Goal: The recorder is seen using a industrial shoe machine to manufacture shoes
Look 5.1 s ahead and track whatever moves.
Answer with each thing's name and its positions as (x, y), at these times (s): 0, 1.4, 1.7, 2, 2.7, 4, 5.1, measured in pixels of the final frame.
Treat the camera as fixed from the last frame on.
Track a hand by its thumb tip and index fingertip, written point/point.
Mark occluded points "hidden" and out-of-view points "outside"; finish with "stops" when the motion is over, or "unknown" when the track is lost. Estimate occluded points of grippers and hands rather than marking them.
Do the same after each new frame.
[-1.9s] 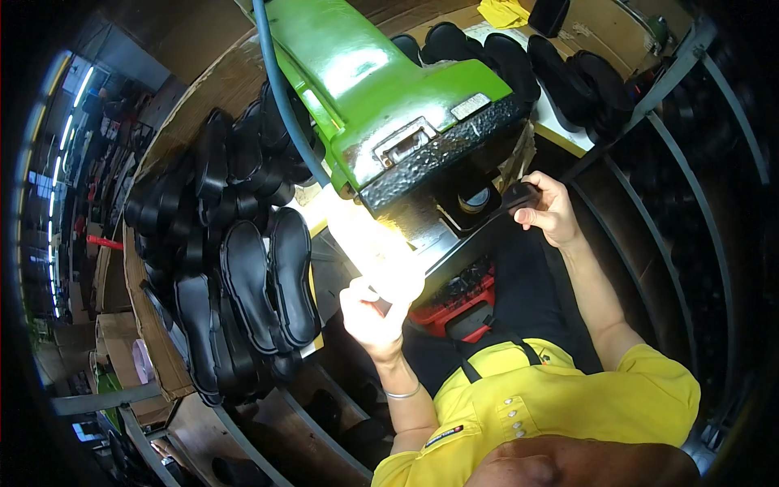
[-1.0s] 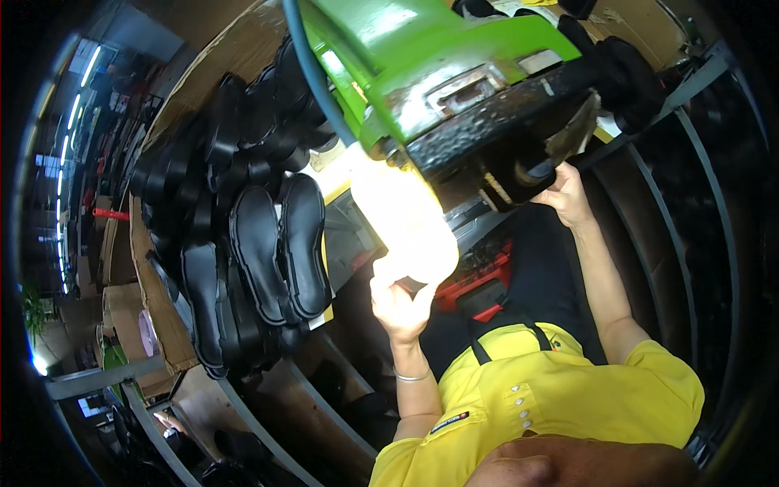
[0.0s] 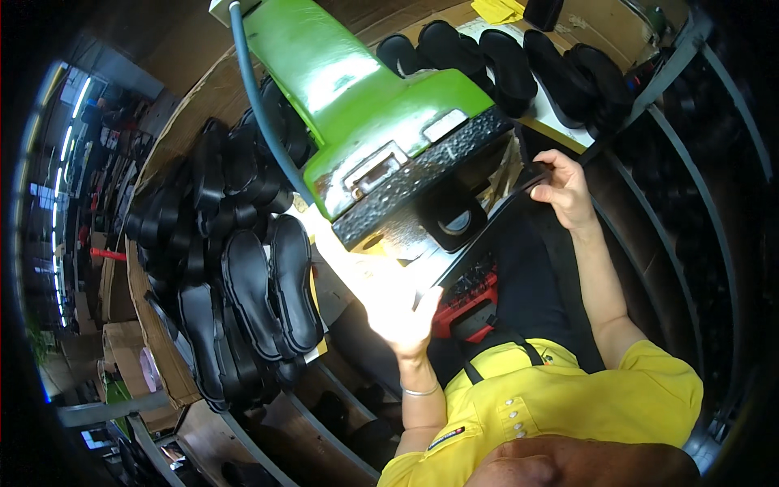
black shoe sole: (475, 243) (483, 238) (468, 249) (450, 262) (486, 235) (454, 256) (475, 245)
left hand: (439, 289)/(402, 277) (440, 278)/(412, 266) (429, 295)/(390, 279) (415, 309)/(380, 284) (450, 262)/(420, 257) (424, 297)/(391, 294) (446, 272)/(416, 279)
right hand: (533, 194)/(532, 165) (543, 188)/(544, 157) (522, 194)/(523, 164) (505, 208)/(507, 180) (538, 174)/(542, 143) (516, 201)/(517, 172) (531, 176)/(530, 144)

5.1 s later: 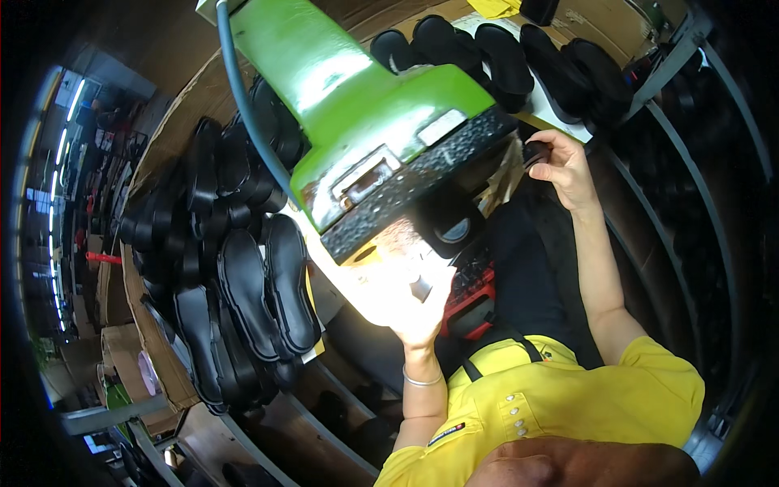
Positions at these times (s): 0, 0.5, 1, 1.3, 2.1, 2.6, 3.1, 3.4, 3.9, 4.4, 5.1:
black shoe sole: (472, 243) (453, 260) (443, 263) (436, 271) (449, 261) (455, 264) (458, 262) (466, 261) stops
left hand: (443, 271)/(412, 279) (429, 289)/(395, 296) (412, 296)/(378, 301) (393, 320)/(356, 317) (413, 315)/(375, 301) (414, 314)/(388, 303) (426, 308)/(396, 295) (420, 300)/(414, 298) (418, 301)/(416, 304) (441, 308)/(418, 285) (441, 305)/(413, 286)
right hand: (528, 173)/(528, 141) (510, 188)/(507, 157) (503, 208)/(501, 180) (481, 222)/(479, 194) (494, 234)/(498, 208) (508, 235)/(513, 215) (516, 227)/(524, 207) (536, 221)/(544, 213) (536, 224)/(544, 219) (529, 229)/(535, 204) (527, 225)/(531, 201)

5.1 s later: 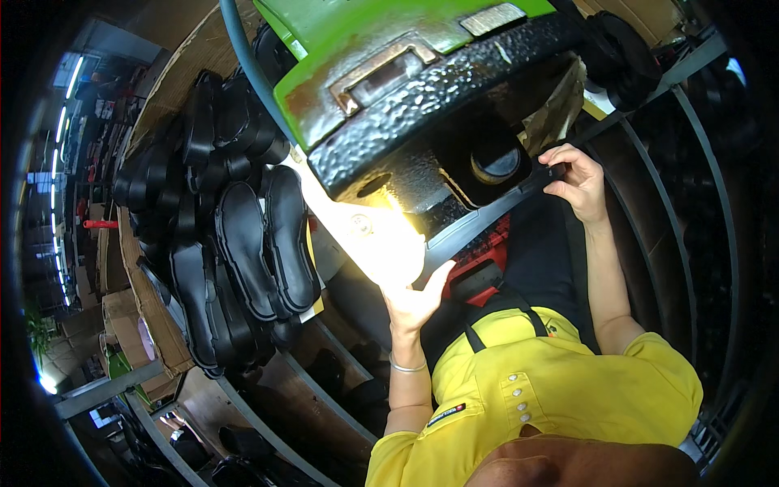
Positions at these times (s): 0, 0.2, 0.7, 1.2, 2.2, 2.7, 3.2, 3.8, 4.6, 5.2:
black shoe sole: (482, 219) (484, 216) (506, 194) (480, 220) (520, 184) (508, 201) (512, 199) (474, 230) (455, 229) (469, 207)
left hand: (448, 267)/(420, 244) (454, 259)/(420, 244) (454, 229)/(416, 226) (433, 248)/(403, 244) (456, 230)/(420, 228) (443, 231)/(408, 231) (450, 234)/(415, 234) (442, 241)/(410, 240) (412, 253)/(378, 253) (428, 262)/(392, 240)
right hand: (544, 190)/(550, 165) (549, 178)/(554, 153) (564, 144)/(568, 113) (544, 157)/(545, 123) (573, 142)/(576, 107) (563, 143)/(567, 109) (565, 141)/(567, 106) (553, 147)/(554, 113) (534, 157)/(534, 125) (533, 180)/(545, 156)

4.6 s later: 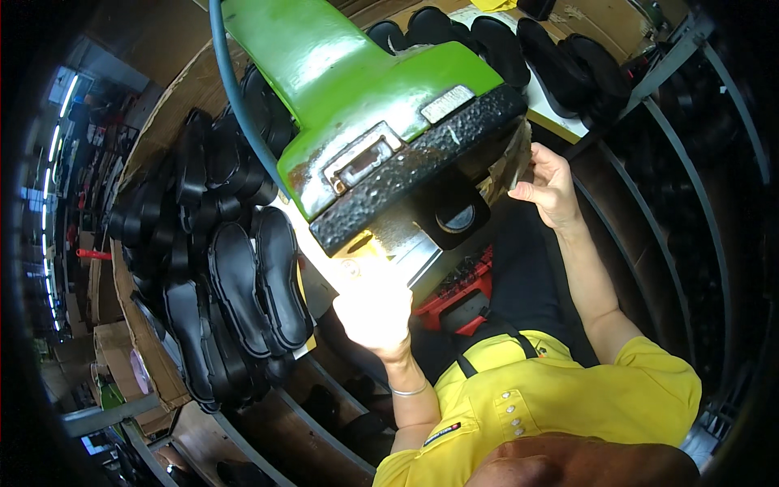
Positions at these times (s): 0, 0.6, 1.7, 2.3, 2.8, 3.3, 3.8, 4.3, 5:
black shoe sole: (438, 263) (451, 241) (502, 257) (501, 299) (477, 276) (461, 247) (458, 238) (452, 248) (425, 270)
left hand: (399, 288)/(367, 290) (415, 295)/(379, 276) (428, 304)/(432, 305) (430, 359)/(432, 358) (447, 330)/(413, 320) (432, 297)/(384, 281) (422, 283)/(381, 271) (408, 291)/(370, 278) (408, 313)/(369, 293)
right hand: (510, 189)/(509, 158) (511, 210)/(521, 187) (561, 240)/(578, 241) (564, 262)/(577, 271) (531, 243)/(543, 231) (517, 220)/(526, 192) (518, 202)/(523, 172) (502, 201)/(505, 170) (465, 229)/(468, 203)

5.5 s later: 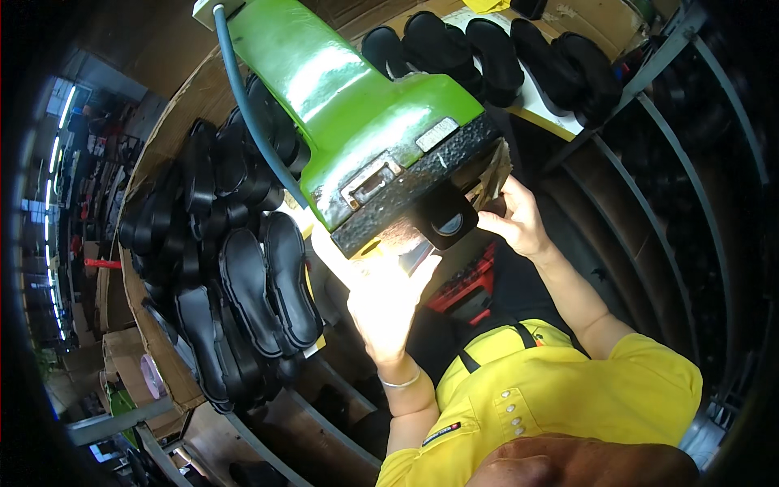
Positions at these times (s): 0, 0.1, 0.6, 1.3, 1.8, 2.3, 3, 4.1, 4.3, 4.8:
black shoe sole: (450, 257) (447, 257) (456, 252) (433, 273) (456, 257) (428, 276) (439, 262) (479, 237) (477, 238) (476, 251)
left hand: (407, 270)/(398, 261) (405, 277)/(394, 268) (411, 256)/(422, 239) (406, 286)/(396, 286) (420, 243)/(405, 242) (417, 269)/(397, 268) (434, 257)/(420, 248) (392, 261)/(375, 258) (399, 277)/(384, 273) (454, 236)/(440, 236)
right hand: (476, 218)/(477, 191) (467, 224)/(469, 196) (481, 213)/(480, 184) (438, 257)/(445, 209) (471, 234)/(466, 214) (427, 257)/(434, 237) (444, 255)/(448, 230) (530, 191)/(533, 162) (528, 195)/(528, 162) (514, 246)/(498, 236)

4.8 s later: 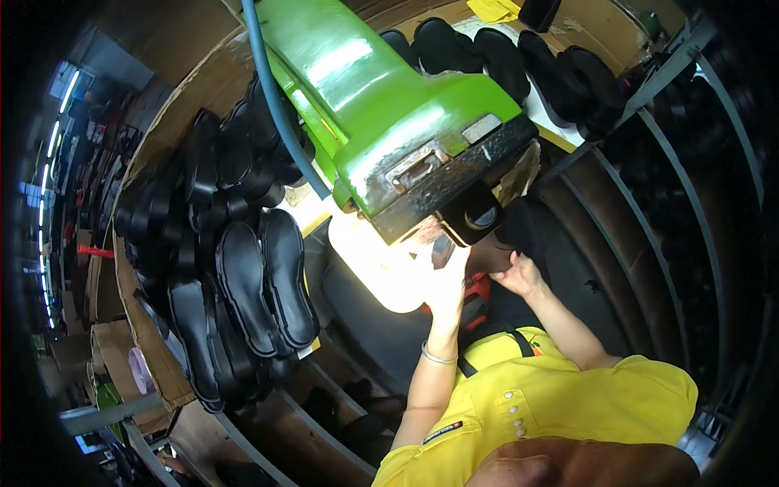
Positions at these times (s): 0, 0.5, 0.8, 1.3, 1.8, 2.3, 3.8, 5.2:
black shoe sole: (477, 257) (485, 243) (495, 218) (490, 229) (483, 245) (460, 259) (441, 259) (553, 76)
left hand: (457, 240)/(443, 240) (424, 260)/(411, 257) (439, 252)/(413, 249) (407, 251)/(383, 250) (454, 258)/(414, 264) (430, 263)/(400, 267) (436, 276)/(412, 257) (481, 292)/(476, 280)
right hand: (514, 253)/(498, 243) (532, 236)/(533, 200) (552, 197)/(555, 170) (534, 206)/(542, 176) (510, 216)/(518, 183) (488, 236)/(496, 203) (471, 259)/(467, 223) (580, 144)/(585, 129)

